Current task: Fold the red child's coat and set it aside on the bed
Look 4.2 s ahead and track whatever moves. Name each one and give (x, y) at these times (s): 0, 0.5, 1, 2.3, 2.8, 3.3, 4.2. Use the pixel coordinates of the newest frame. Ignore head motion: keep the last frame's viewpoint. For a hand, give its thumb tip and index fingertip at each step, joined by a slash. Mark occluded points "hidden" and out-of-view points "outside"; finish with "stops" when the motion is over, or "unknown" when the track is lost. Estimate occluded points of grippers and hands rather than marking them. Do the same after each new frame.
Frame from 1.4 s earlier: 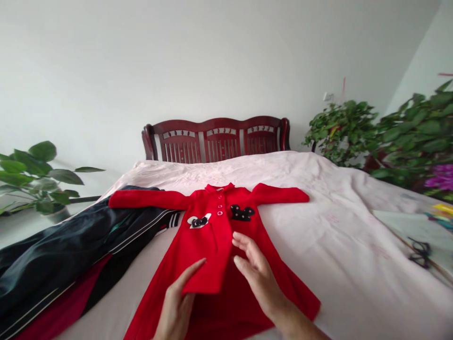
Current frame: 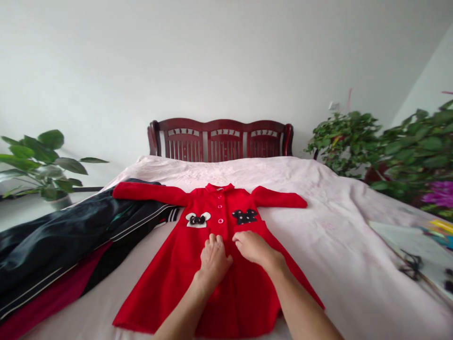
left hand: (227, 254)/(223, 245) (216, 240)/(216, 245) (217, 237)/(216, 248) (222, 245)/(221, 247) (222, 238)/(220, 245) (214, 236)/(215, 245) (171, 280)/(172, 256)
right hand: (238, 242)/(231, 245) (226, 249)/(225, 248) (226, 246)/(224, 246) (226, 240)/(227, 237) (227, 242)/(229, 232) (229, 242)/(228, 228) (271, 268)/(274, 247)

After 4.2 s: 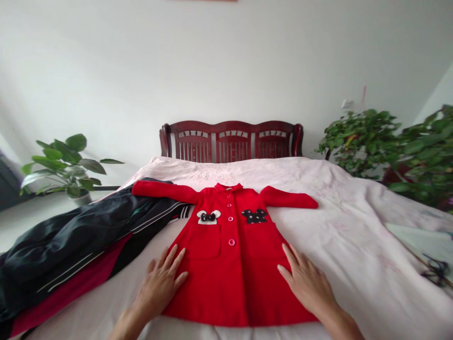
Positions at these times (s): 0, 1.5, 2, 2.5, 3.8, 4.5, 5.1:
left hand: (184, 272)/(185, 250) (182, 269)/(181, 253) (180, 268)/(180, 252) (179, 268)/(180, 253) (179, 268)/(180, 255) (176, 268)/(178, 264) (176, 268)/(179, 263)
right hand: (280, 266)/(283, 246) (316, 269)/(301, 259) (300, 281)/(286, 251) unknown

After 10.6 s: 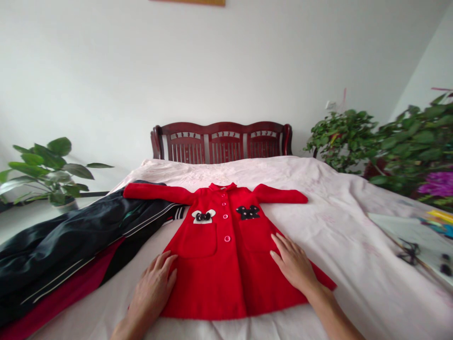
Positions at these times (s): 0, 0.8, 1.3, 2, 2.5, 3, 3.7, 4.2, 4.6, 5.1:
red child's coat: (227, 238) (227, 238) (227, 238) (227, 238) (227, 235) (227, 233) (227, 230) stops
left hand: (173, 267)/(177, 257) (172, 268)/(178, 257) (173, 268)/(177, 257) (184, 262)/(187, 250) (231, 247)/(234, 229) (230, 251)/(233, 231) (230, 251)/(234, 229) (236, 249)/(234, 229) (236, 248)/(234, 229) (233, 249)/(234, 229)
right hand: (274, 250)/(273, 235) (274, 251)/(273, 235) (277, 249)/(276, 235) (289, 238)/(287, 239) (266, 193)/(262, 197) unknown

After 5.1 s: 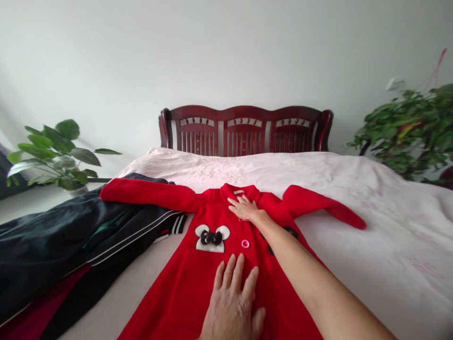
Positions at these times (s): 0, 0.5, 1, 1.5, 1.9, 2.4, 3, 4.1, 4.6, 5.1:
left hand: (256, 308)/(258, 268) (252, 306)/(258, 268) (250, 305)/(258, 268) (254, 304)/(258, 268) (246, 303)/(257, 268) (247, 305)/(256, 268) (250, 304)/(257, 268) (255, 305)/(258, 268) (218, 221)/(215, 211) (212, 214)/(212, 208)
right hand: (228, 206)/(228, 198) (248, 205)/(244, 203) (312, 199)/(312, 202) (310, 198)/(325, 192) (331, 204)/(326, 202) (306, 192)/(307, 187) (273, 217)/(264, 201) (253, 223)/(238, 208) (251, 221)/(242, 210) (247, 221)/(241, 211)

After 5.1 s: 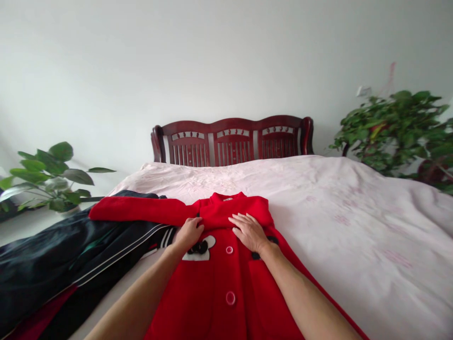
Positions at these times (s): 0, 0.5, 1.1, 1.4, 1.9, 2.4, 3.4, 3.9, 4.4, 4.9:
red child's coat: (230, 274) (229, 275) (228, 276) (228, 275) (228, 276) (228, 275) (232, 283) stops
right hand: (233, 228)/(228, 219) (234, 228)/(229, 218) (262, 214)/(254, 213) (261, 208)/(262, 200) (256, 212)/(262, 197) (244, 217)/(243, 207) (249, 246)/(252, 229) (260, 277)/(262, 250) (289, 321)/(283, 282) (293, 321)/(288, 284)

